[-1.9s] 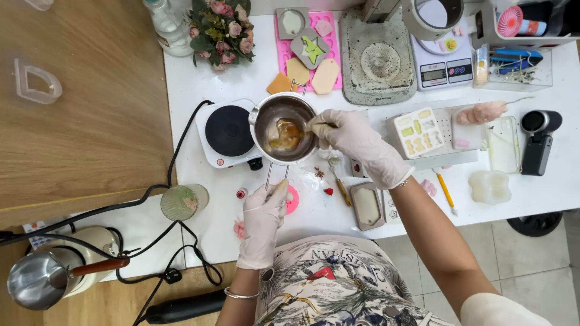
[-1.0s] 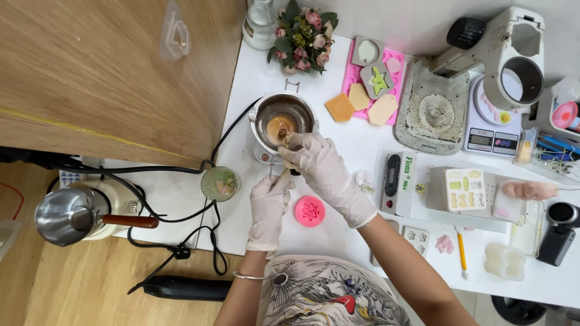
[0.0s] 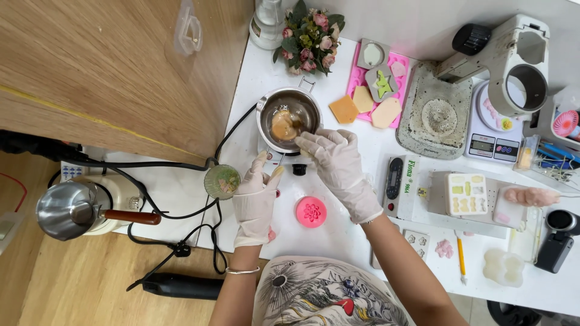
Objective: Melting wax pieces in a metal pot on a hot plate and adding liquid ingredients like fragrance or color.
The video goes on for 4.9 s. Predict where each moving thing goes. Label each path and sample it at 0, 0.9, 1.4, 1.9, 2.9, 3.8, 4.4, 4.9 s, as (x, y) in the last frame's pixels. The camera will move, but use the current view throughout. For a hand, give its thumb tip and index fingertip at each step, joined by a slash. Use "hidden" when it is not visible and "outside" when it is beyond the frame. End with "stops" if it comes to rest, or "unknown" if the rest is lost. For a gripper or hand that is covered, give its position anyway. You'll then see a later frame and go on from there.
cream elongated wax tag: (386, 112) (386, 112) (386, 112) (387, 108) (390, 112) (399, 103) (357, 226) (359, 219)
left hand: (282, 173)/(264, 154) (283, 189)/(265, 158) (288, 203)/(264, 170) (285, 198)/(276, 174) (277, 210)/(272, 190) (296, 211)/(293, 200) (351, 224)/(349, 207) (357, 222)/(352, 204)
right hand: (312, 155)/(300, 138) (358, 155)/(361, 138) (377, 121)/(376, 130) (385, 115)/(383, 118) (379, 117)/(400, 119) (385, 113)/(392, 108) (373, 242)/(379, 221) (412, 265)/(406, 255)

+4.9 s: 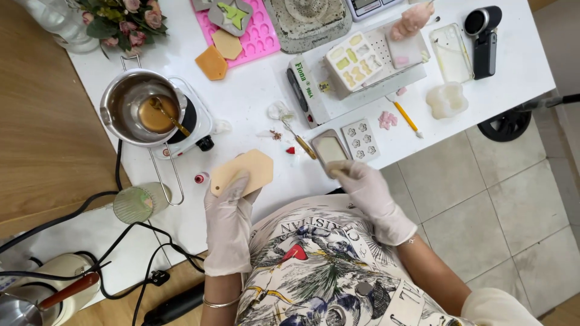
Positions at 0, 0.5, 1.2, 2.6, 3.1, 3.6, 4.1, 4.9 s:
cream elongated wax tag: (242, 173) (262, 101) (254, 49) (259, 61) stops
grey rectangular silicone mold: (331, 152) (329, 161) (330, 162) (176, 151) (168, 152) (168, 148) (191, 146) (123, 88)
off-white soft wax slab: (331, 150) (328, 163) (331, 158) (129, 175) (120, 174) (120, 171) (150, 165) (89, 101)
left hand: (241, 177)/(234, 162) (264, 120)/(262, 92) (261, 73)/(267, 45) (125, 159)/(133, 158) (142, 149)/(115, 142) (144, 144)/(127, 131) (168, 141)/(148, 134) (64, 79)/(93, 75)
right hand: (334, 174)/(328, 167) (337, 172)/(345, 155) (344, 164)/(352, 160) (195, 148)/(201, 151) (188, 146)/(191, 147) (189, 150)/(188, 150) (213, 152)/(206, 145) (140, 106)/(135, 94)

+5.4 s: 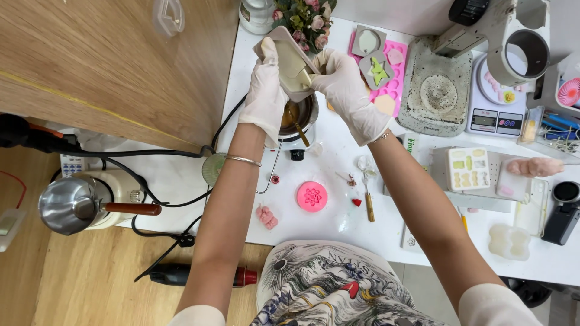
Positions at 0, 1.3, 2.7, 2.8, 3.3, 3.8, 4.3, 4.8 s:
grey rectangular silicone mold: (289, 63) (386, 195) (394, 214) (393, 214) (383, 216) (383, 232) (379, 236) (378, 240)
off-white soft wax slab: (291, 66) (385, 190) (394, 214) (393, 214) (383, 217) (382, 232) (378, 237) (377, 241)
left hand: (265, 39)/(285, 43) (405, 212)/(390, 178) (381, 203)/(377, 196) (382, 202)/(379, 196) (383, 200)/(378, 181) (388, 207)/(381, 201) (381, 207)/(379, 206) (383, 210)/(384, 210)
right hand: (304, 77)/(311, 72) (400, 210)/(401, 203) (414, 203)/(407, 195) (416, 204)/(408, 197) (401, 208)/(395, 199) (394, 204)/(391, 202) (390, 205)/(385, 211) (391, 210)/(385, 211)

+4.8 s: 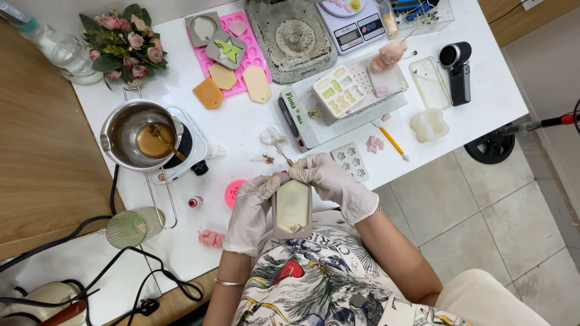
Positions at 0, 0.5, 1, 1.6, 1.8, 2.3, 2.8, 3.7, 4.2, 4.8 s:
cream elongated wax tag: (256, 83) (256, 83) (256, 83) (256, 83) (256, 83) (256, 83) (256, 83) (260, 76) (245, 63) (245, 63)
grey rectangular silicone mold: (292, 206) (294, 204) (297, 197) (299, 193) (303, 191) (323, 181) (321, 182) stops
off-white soft wax slab: (292, 206) (294, 205) (297, 197) (299, 194) (303, 192) (321, 184) stops
left hand: (273, 179)/(281, 177) (275, 179)/(284, 175) (279, 176)/(281, 175) (276, 176)/(279, 174) (287, 185)/(283, 175) (285, 198)/(279, 189) (263, 116)/(242, 109) (268, 83)/(252, 83) (241, 59)/(224, 59) (283, 128)/(278, 123)
right hand: (291, 172)/(290, 175) (295, 169)/(292, 173) (294, 166)/(294, 166) (299, 174)/(292, 159) (308, 172)/(304, 159) (319, 168)/(323, 160) (324, 169)/(322, 161) (321, 173)/(318, 169) (324, 170)/(321, 166) (328, 177)/(335, 159)

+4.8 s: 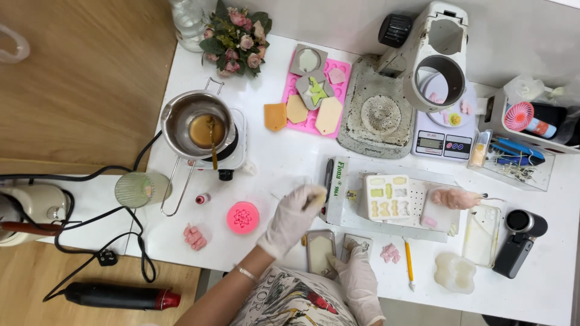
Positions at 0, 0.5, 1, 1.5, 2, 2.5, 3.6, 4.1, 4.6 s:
grey rectangular silicone mold: (321, 253) (319, 255) (305, 258) (221, 191) (177, 126) (182, 98) (185, 105) (195, 99) (192, 88)
off-white soft wax slab: (320, 254) (316, 256) (304, 258) (222, 192) (181, 126) (185, 99) (188, 120) (201, 115) (185, 88)
left hand: (323, 201)/(322, 193) (285, 256)/(283, 253) (274, 255)/(279, 236) (207, 186)/(202, 166) (164, 121)/(173, 115) (161, 91)/(154, 80) (173, 97)/(170, 97) (170, 95)/(174, 92) (175, 92)/(168, 75)
right hand: (331, 258)/(348, 246) (326, 244)/(337, 242) (319, 247)/(321, 245) (256, 208)/(257, 200) (210, 120)/(209, 124) (216, 86)/(208, 87) (207, 117)/(192, 108) (211, 107)/(205, 96) (210, 83)/(213, 76)

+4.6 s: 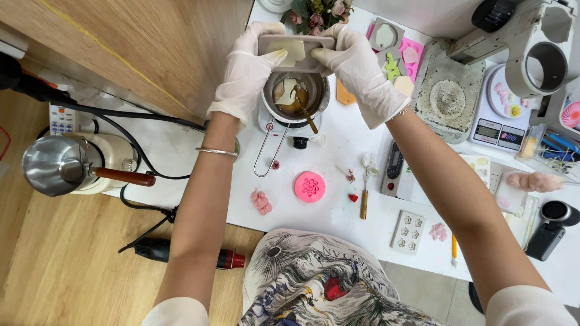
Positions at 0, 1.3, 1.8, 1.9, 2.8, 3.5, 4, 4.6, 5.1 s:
grey rectangular silicone mold: (295, 53) (282, 56) (259, 71) (264, 70) (301, 224) (281, 178) (264, 130) (284, 118) (271, 94)
off-white soft wax slab: (288, 53) (282, 67) (256, 87) (259, 87) (286, 228) (269, 183) (259, 145) (275, 137) (301, 84)
left hand: (282, 56)/(280, 36) (269, 60)/(266, 55) (248, 81)/(243, 68) (250, 85)/(246, 72) (289, 204)/(294, 190) (258, 172)/(265, 162) (242, 143)/(247, 125) (261, 131)/(269, 112) (259, 107)/(253, 82)
right hand: (313, 50)/(315, 42) (295, 53)/(313, 47) (310, 66)/(313, 58) (307, 64)/(308, 59) (304, 105)/(307, 98) (308, 109)/(310, 104) (316, 128)/(318, 110) (274, 141)/(286, 139) (309, 75)/(313, 65)

